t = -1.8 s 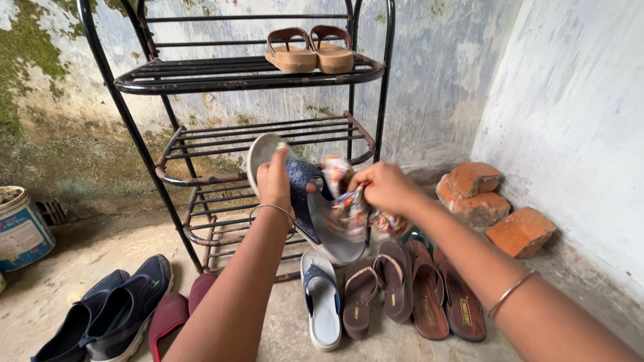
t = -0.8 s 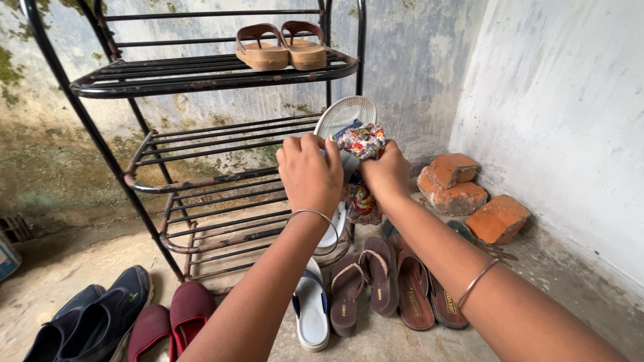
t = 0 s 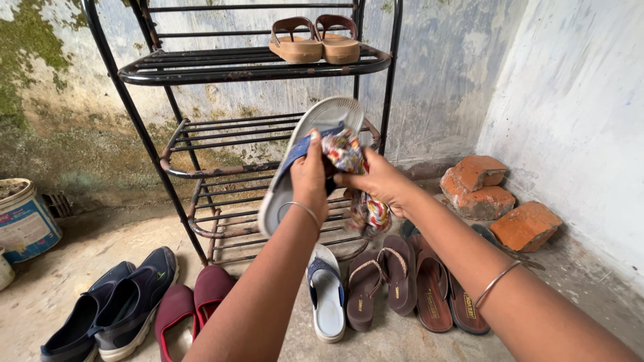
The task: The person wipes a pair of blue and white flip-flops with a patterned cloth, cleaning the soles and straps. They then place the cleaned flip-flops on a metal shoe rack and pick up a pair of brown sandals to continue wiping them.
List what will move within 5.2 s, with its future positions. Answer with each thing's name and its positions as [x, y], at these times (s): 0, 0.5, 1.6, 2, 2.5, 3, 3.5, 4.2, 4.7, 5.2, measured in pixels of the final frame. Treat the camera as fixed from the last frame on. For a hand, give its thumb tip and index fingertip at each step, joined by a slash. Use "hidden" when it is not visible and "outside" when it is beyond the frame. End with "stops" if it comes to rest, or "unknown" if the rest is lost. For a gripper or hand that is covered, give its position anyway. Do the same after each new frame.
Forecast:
blue and white flip-flop: [302, 161] [270, 176] [283, 180] [308, 181] [302, 180] [297, 172] [290, 174] [296, 169] [299, 168] [288, 165]
multicolored patterned cloth: [350, 166] [350, 167] [343, 190] [410, 68] [402, 80] [420, 85] [388, 122] [376, 173] [373, 179] [348, 158]
left hand: [315, 136]/[325, 144] [317, 163]/[316, 173] [339, 197]/[339, 190] [330, 211]/[336, 203] [328, 205]/[335, 196] [325, 168]/[330, 161] [313, 157]/[316, 149] [302, 132]/[313, 134] [315, 135]/[316, 136] [301, 129]/[315, 134]
right hand: [336, 179]/[343, 159] [373, 177]/[349, 159] [368, 164]/[343, 155] [400, 95]/[420, 62] [399, 105]/[414, 71] [428, 109]/[433, 79] [405, 137]/[401, 113] [391, 154]/[370, 156] [392, 161]/[362, 155] [381, 148]/[356, 141]

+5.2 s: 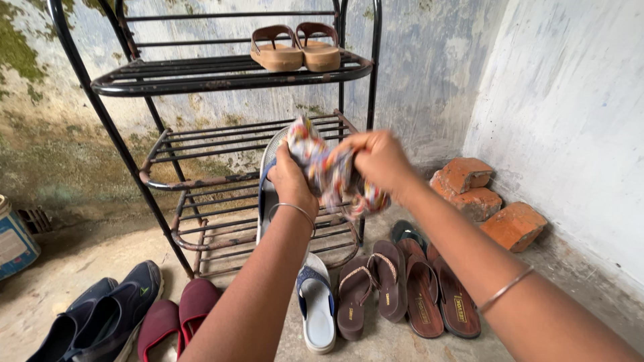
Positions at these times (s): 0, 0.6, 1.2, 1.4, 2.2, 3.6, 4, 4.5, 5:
blue and white flip-flop: [272, 179] [267, 171] [259, 175] [267, 172] [311, 175] [276, 181] [282, 180] [283, 175] [295, 183]
multicolored patterned cloth: [330, 171] [333, 160] [376, 102] [349, 132] [408, 88] [348, 169] [335, 180] [329, 163] [333, 182]
left hand: [283, 143]/[297, 147] [245, 144]/[263, 142] [284, 149]/[278, 139] [310, 159]/[305, 145] [339, 204]/[348, 187] [302, 151]/[305, 152] [297, 153]/[306, 154] [290, 151]/[293, 152] [298, 144]/[307, 149]
right hand: [363, 160]/[337, 154] [361, 148]/[340, 136] [402, 124]/[422, 93] [365, 155]/[356, 127] [434, 97]/[439, 67] [362, 152]/[341, 140] [359, 174]/[337, 162] [356, 184]/[329, 169] [321, 200]/[326, 171]

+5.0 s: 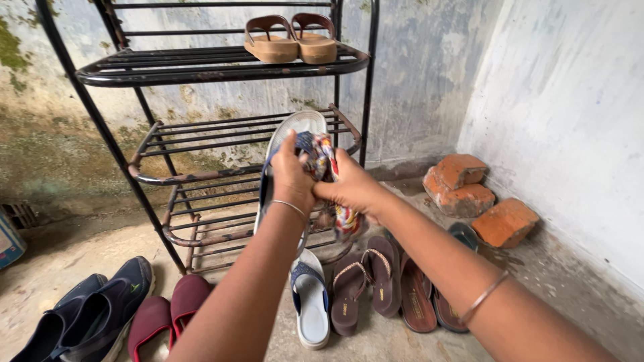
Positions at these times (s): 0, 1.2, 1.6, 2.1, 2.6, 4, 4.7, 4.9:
blue and white flip-flop: [287, 171] [328, 218] [308, 208] [306, 198] [290, 190] [268, 176] [298, 194] [302, 198]
multicolored patterned cloth: [326, 171] [339, 184] [415, 104] [410, 97] [385, 114] [351, 196] [396, 104] [327, 136]
left hand: [290, 130]/[300, 137] [310, 165]/[310, 177] [291, 164]/[296, 173] [281, 159]/[287, 166] [253, 159]/[264, 169] [226, 152]/[244, 162] [281, 157]/[282, 164] [290, 160]/[286, 166]
right hand: [314, 189]/[319, 159] [333, 199]/[328, 172] [423, 110]/[446, 94] [425, 101]/[429, 79] [409, 114]/[413, 93] [361, 184]/[341, 186] [417, 113]/[417, 88] [350, 159]/[322, 139]

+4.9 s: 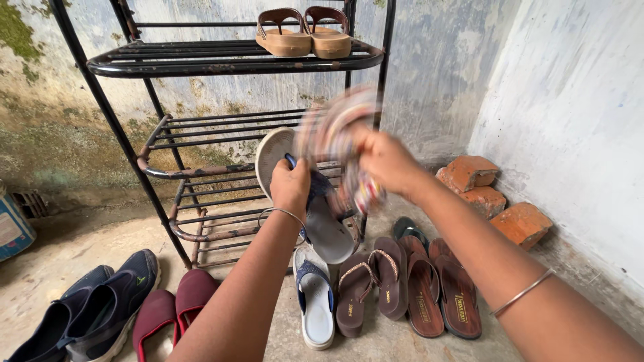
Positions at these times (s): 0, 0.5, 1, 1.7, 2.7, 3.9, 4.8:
blue and white flip-flop: [312, 198] [315, 204] [287, 195] [273, 194] [296, 191] [296, 198] [289, 191]
multicolored patterned cloth: [340, 136] [343, 113] [325, 121] [344, 191] [366, 181] [401, 81] [371, 181]
left hand: [302, 160]/[297, 166] [317, 162]/[312, 172] [249, 145]/[269, 157] [238, 155]/[252, 160] [278, 142]/[286, 153] [294, 151]/[295, 166] [271, 150]/[275, 165]
right hand: [363, 159]/[335, 139] [359, 134]/[342, 128] [343, 153]/[320, 132] [369, 173]/[343, 176] [382, 164]/[359, 165] [426, 97]/[424, 60] [397, 162]/[372, 153]

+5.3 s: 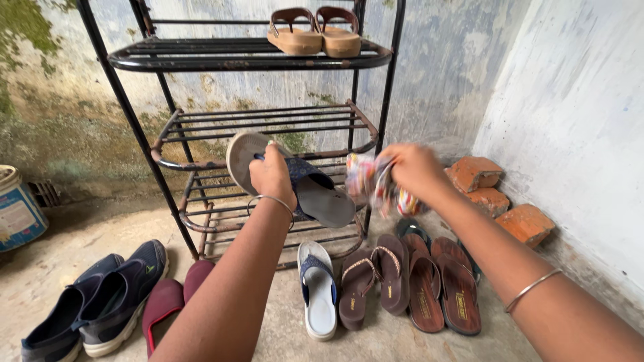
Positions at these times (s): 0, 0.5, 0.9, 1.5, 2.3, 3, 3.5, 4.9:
blue and white flip-flop: [294, 182] [293, 183] [285, 181] [321, 197] [333, 226] [294, 199] [287, 192] [298, 174]
multicolored patterned cloth: [376, 183] [347, 201] [330, 168] [331, 174] [390, 194] [398, 125] [376, 150] [347, 200]
left hand: [272, 143]/[276, 158] [261, 134]/[280, 155] [254, 135]/[272, 154] [326, 145]/[324, 164] [329, 159]/[331, 184] [275, 160]/[260, 172] [276, 160]/[269, 170] [286, 140]/[286, 149]
right hand: [399, 165]/[379, 162] [364, 189]/[343, 188] [364, 186]/[340, 171] [329, 212]/[339, 152] [382, 187]/[367, 164] [424, 124]/[419, 103] [402, 145]/[387, 132] [363, 198]/[340, 198]

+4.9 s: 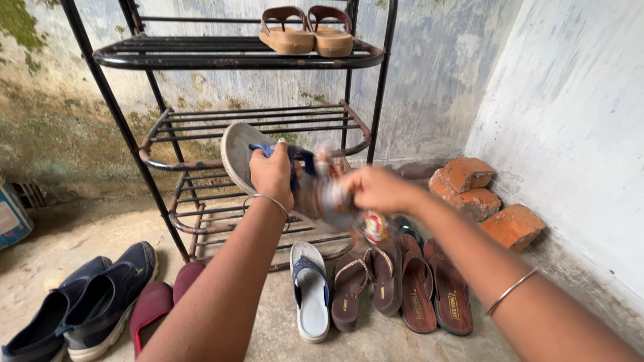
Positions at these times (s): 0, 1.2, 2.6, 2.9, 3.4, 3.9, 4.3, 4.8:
blue and white flip-flop: [294, 176] [313, 203] [307, 198] [309, 196] [317, 212] [316, 219] [274, 196] [270, 208]
multicolored patterned cloth: [344, 201] [332, 176] [365, 123] [399, 116] [368, 134] [342, 136] [321, 219] [306, 211]
left hand: [282, 141]/[282, 150] [326, 183]/[316, 164] [290, 159]/[299, 164] [289, 154]/[288, 159] [314, 166]/[310, 179] [317, 169]/[320, 181] [252, 144]/[267, 161] [240, 153]/[253, 163]
right hand: [361, 199]/[337, 200] [358, 154]/[335, 154] [367, 158]/[351, 132] [431, 120]/[443, 101] [399, 126]/[395, 95] [379, 129]/[359, 110] [340, 193]/[314, 196] [336, 191]/[308, 195]

